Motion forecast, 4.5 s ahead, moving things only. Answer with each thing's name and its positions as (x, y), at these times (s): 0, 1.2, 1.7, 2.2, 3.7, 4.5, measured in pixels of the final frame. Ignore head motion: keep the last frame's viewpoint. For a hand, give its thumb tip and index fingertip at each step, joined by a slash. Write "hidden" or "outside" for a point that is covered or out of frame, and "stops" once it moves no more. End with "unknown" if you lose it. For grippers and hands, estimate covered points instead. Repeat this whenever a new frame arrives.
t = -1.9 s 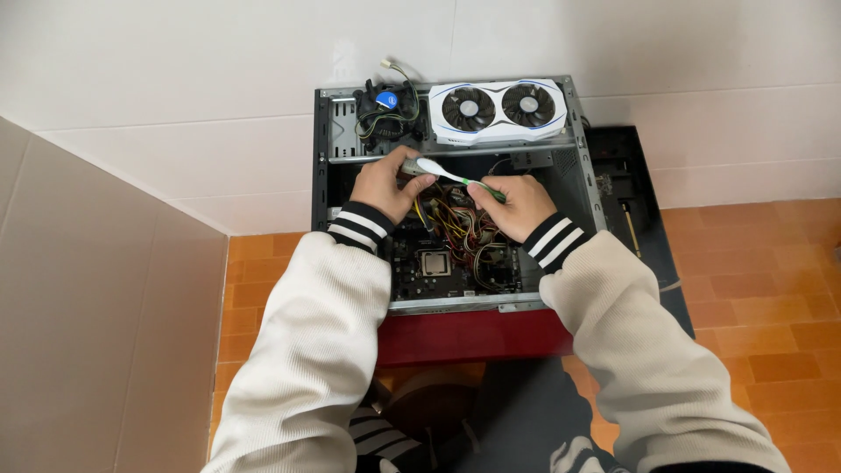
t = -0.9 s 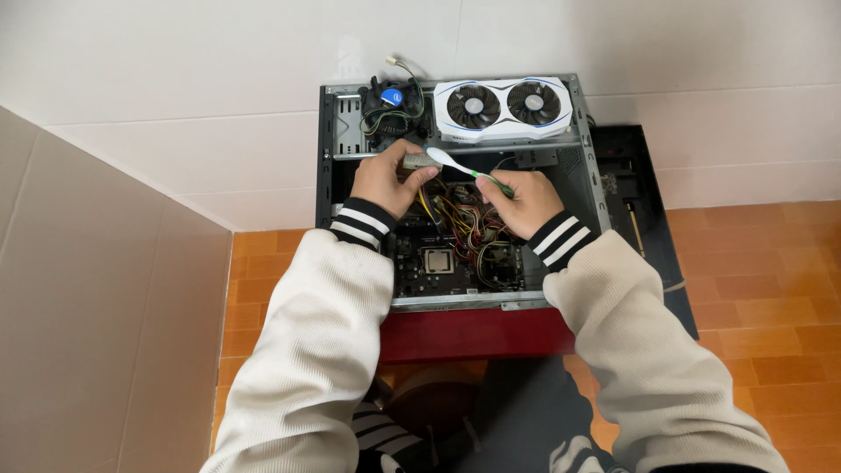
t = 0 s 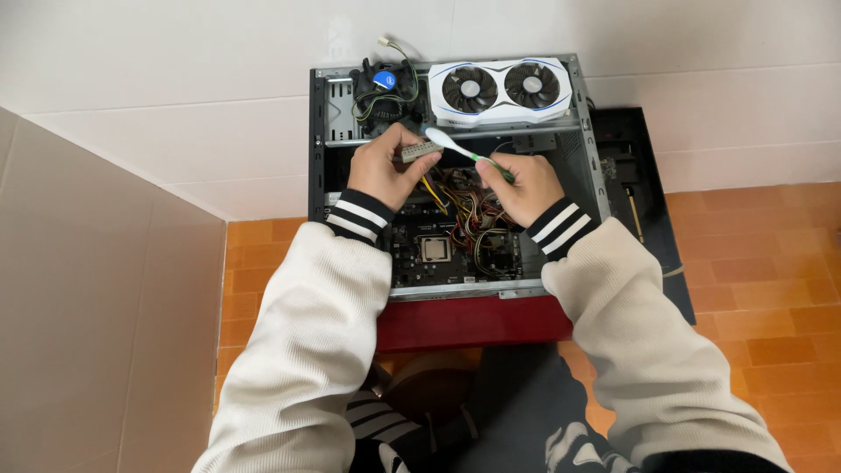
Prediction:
green and white toothbrush: (472, 155) (476, 154) (505, 121) (541, 99) (521, 114) (476, 170)
wide power connector with multicolored wires: (419, 151) (458, 164) (492, 136) (522, 118) (504, 129) (509, 145)
small power connector with yellow and black wires: hidden hidden hidden (434, 175) (469, 187) (443, 178)
left hand: (436, 156)/(417, 148) (461, 183)/(451, 146) (462, 198)/(438, 181) (446, 219)/(437, 182) (451, 209)/(481, 167) (461, 180)/(461, 157)
right hand: (480, 162)/(489, 193) (479, 171)/(488, 184) (509, 144)/(515, 165) (539, 126)/(538, 140) (520, 140)/(521, 142) (480, 178)/(495, 200)

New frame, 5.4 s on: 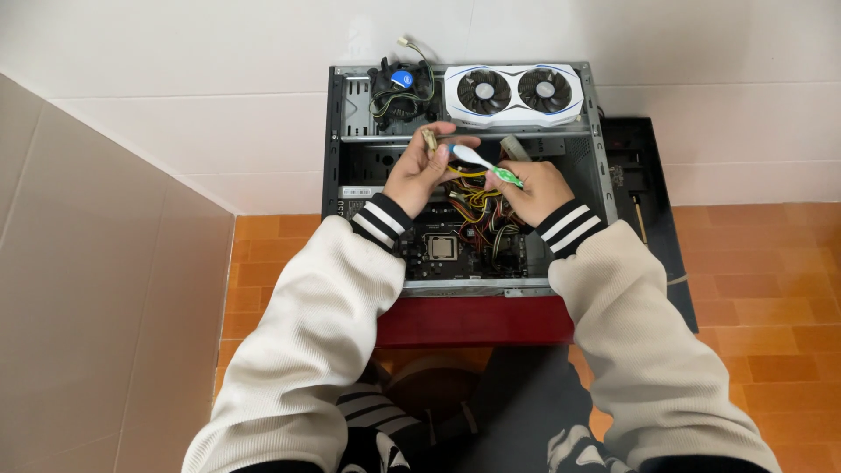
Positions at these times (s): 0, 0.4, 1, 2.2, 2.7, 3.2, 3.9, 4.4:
green and white toothbrush: (489, 166) (501, 148) (481, 160) (487, 163) (487, 160) stops
wide power connector with multicolored wires: (515, 150) (499, 151) hidden (454, 176) stops
small power connector with yellow and black wires: (430, 139) (430, 140) (443, 153) stops
left hand: (443, 143)/(449, 124) (437, 144)/(448, 132) (451, 163)/(447, 145) (453, 161)/(443, 150) (449, 156)/(447, 137) (441, 155)/(448, 147) (448, 157)/(443, 150) (448, 156)/(440, 146)
right hand: (490, 172)/(507, 198) (494, 168)/(497, 162) (495, 166)/(501, 194) (494, 166)/(517, 201) (494, 165)/(514, 199) (497, 165)/(512, 198) (501, 162)/(519, 195) (500, 161)/(519, 196)

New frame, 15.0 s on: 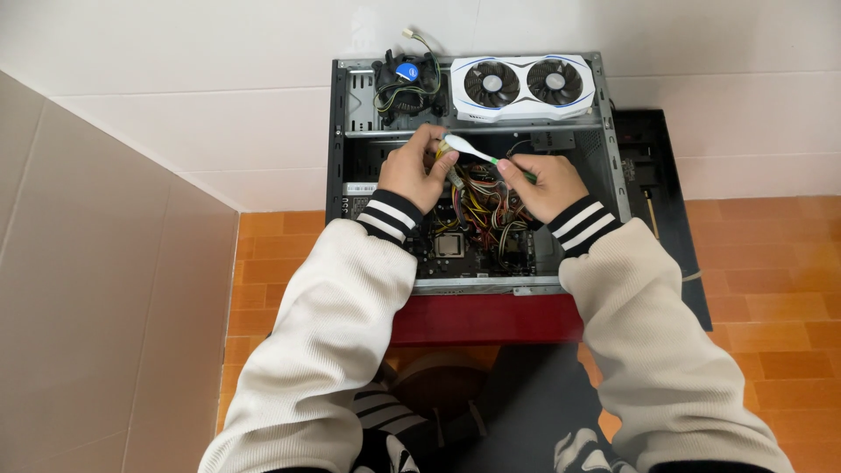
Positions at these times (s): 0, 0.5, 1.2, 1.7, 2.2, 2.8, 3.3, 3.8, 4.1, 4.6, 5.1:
green and white toothbrush: (491, 159) (490, 159) (492, 161) (497, 158) (489, 166) (528, 125) (510, 133) (494, 152) (489, 159) (497, 147) (486, 157)
small power connector with yellow and black wires: (444, 147) (450, 153) (446, 147) (452, 151) (479, 182) (507, 150) (484, 120) (475, 116) (475, 116) (471, 116) (467, 110)
left hand: (454, 155)/(444, 141) (463, 165)/(448, 150) (456, 156)/(442, 148) (462, 160)/(454, 154) (486, 197)/(488, 172) (468, 177)/(468, 183) (451, 160)/(452, 161) (450, 152)/(447, 148) stops
right hand: (503, 162)/(512, 193) (502, 161)/(513, 193) (503, 162)/(514, 194) (508, 161)/(517, 192) (487, 184)/(502, 202) (511, 152)/(508, 165) (516, 147)/(513, 169) (503, 162)/(504, 186) (498, 169)/(499, 190) (501, 160)/(506, 186) (494, 170)/(504, 198)

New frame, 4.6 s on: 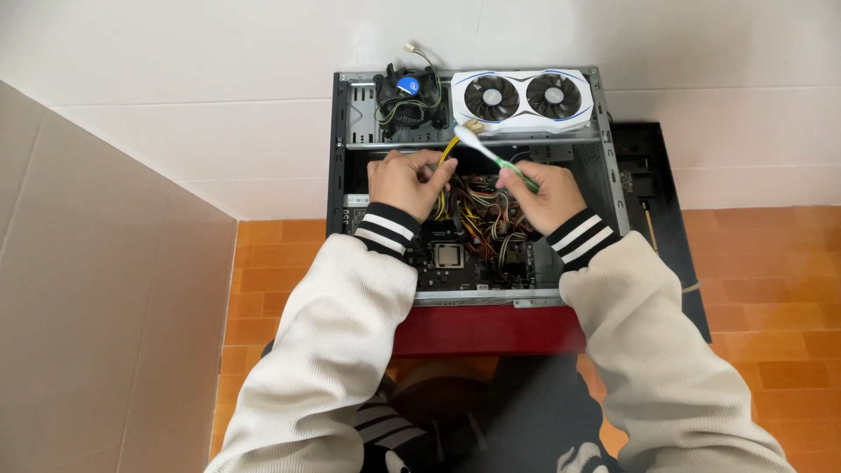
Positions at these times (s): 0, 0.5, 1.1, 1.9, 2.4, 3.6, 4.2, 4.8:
green and white toothbrush: (498, 159) (487, 169) (489, 170) (491, 165) (490, 169) (478, 172) (481, 172) (486, 168)
small power connector with yellow and black wires: (472, 127) (468, 122) (472, 127) (465, 126) (463, 127) (459, 123) (454, 129) (448, 130)
right hand: (502, 172)/(507, 198) (495, 182)/(505, 210) (497, 182)/(510, 207) (499, 176)/(506, 201) (502, 176)/(502, 202) (488, 184)/(494, 207) (492, 180)/(505, 210) (494, 178)/(502, 204)

